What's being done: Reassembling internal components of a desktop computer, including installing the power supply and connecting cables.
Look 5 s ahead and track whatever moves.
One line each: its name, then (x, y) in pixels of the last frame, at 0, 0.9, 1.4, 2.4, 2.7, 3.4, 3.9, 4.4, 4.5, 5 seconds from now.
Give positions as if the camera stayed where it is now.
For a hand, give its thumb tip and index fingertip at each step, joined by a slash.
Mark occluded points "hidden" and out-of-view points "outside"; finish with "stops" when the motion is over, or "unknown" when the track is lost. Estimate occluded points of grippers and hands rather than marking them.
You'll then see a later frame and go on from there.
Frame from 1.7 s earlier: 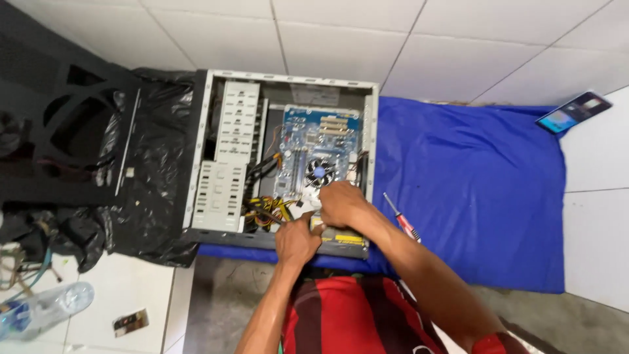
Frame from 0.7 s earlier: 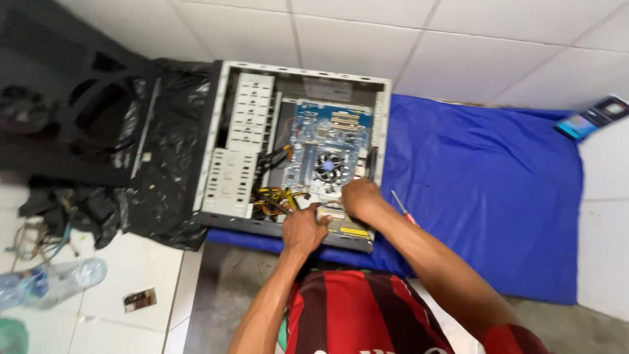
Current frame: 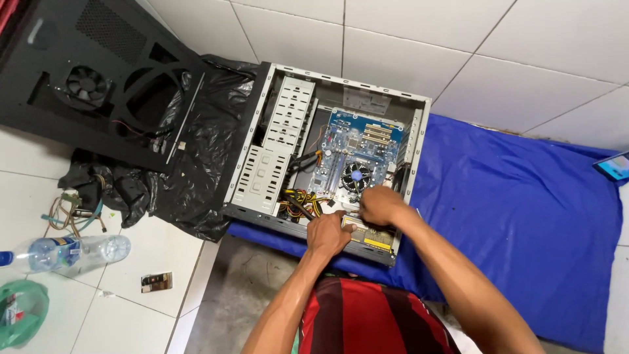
silver optical disc drive: hidden hidden hidden (194, 187) (144, 164) (116, 157) (158, 167) (188, 188) (191, 185) (190, 194)
left hand: (346, 223)/(338, 213) (351, 228)/(343, 216) (200, 205)/(201, 185) (173, 195)/(179, 177) (118, 177)/(124, 155) (82, 130)/(95, 124) (135, 176)/(137, 147) (170, 195)/(171, 178) (173, 194)/(174, 176) (176, 199)/(176, 183)
right hand: (361, 208)/(367, 208) (411, 238)/(411, 236) (384, 208)/(384, 201) (277, 182)/(291, 187) (238, 181)/(246, 172) (142, 156)/(164, 137) (185, 161)/(191, 163) (244, 169)/(258, 164) (251, 182)/(263, 177) (256, 195)/(264, 191)

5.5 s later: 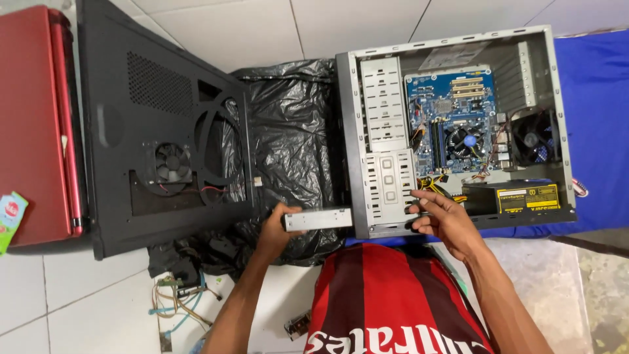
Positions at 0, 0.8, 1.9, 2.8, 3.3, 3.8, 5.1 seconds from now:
silver optical disc drive: (318, 218) (324, 218) (298, 217) (296, 220) (293, 222) stops
left hand: (309, 232)/(296, 215) (313, 230)/(304, 213) (276, 238)/(269, 218) (283, 240)/(270, 222) stops
right hand: (423, 201)/(414, 192) (423, 200)/(415, 192) (436, 188)/(431, 188) (350, 192)/(351, 200) (353, 199)/(353, 204) (345, 200)/(351, 196) (326, 200)/(332, 201)

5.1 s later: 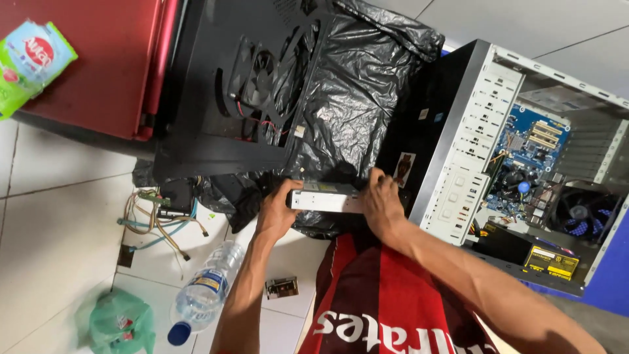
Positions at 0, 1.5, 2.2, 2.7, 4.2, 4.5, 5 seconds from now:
silver optical disc drive: (327, 198) (388, 214) hidden hidden hidden hidden hidden
left hand: (304, 208)/(302, 186) (378, 225)/(385, 203) (390, 225)/(400, 207) (394, 117)/(388, 105) (401, 206)/(406, 186) (402, 212)/(413, 194) (388, 214)/(407, 197)
right hand: (374, 189)/(377, 192) (470, 233)/(466, 224) (480, 240)/(486, 219) (486, 234)/(493, 216) (409, 202)/(411, 199) (412, 205)/(413, 204) (414, 208)/(413, 205)

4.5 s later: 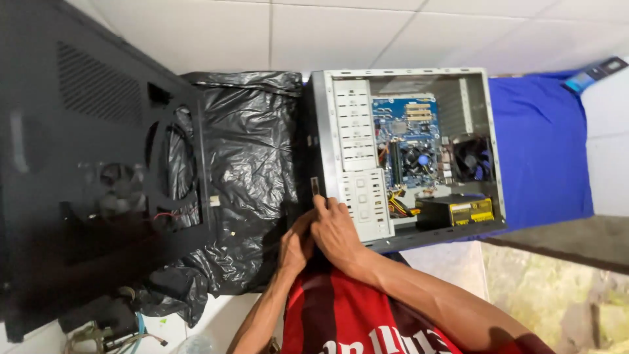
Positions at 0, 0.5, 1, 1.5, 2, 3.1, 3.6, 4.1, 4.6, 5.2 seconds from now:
black plastic drive bay cover: hidden hidden (313, 213) (315, 217) (309, 214) (318, 207) (320, 213) (303, 215) (301, 220) (292, 222)
left hand: (317, 233)/(317, 213) (310, 238)/(318, 216) (306, 221)/(307, 215) (305, 216)/(307, 212) (294, 219)/(291, 215) (297, 224)/(293, 222) (296, 222)/(295, 214) (285, 222)/(281, 205) (286, 221)/(285, 212) (269, 212)/(272, 204)
right hand: (317, 224)/(319, 222) (322, 225)/(322, 222) (321, 222)/(317, 213) (339, 221)/(336, 207) (308, 228)/(306, 198) (326, 207)/(322, 186) (317, 215)/(320, 190) (309, 216)/(309, 208) (306, 221)/(305, 216) (300, 241)/(291, 219)

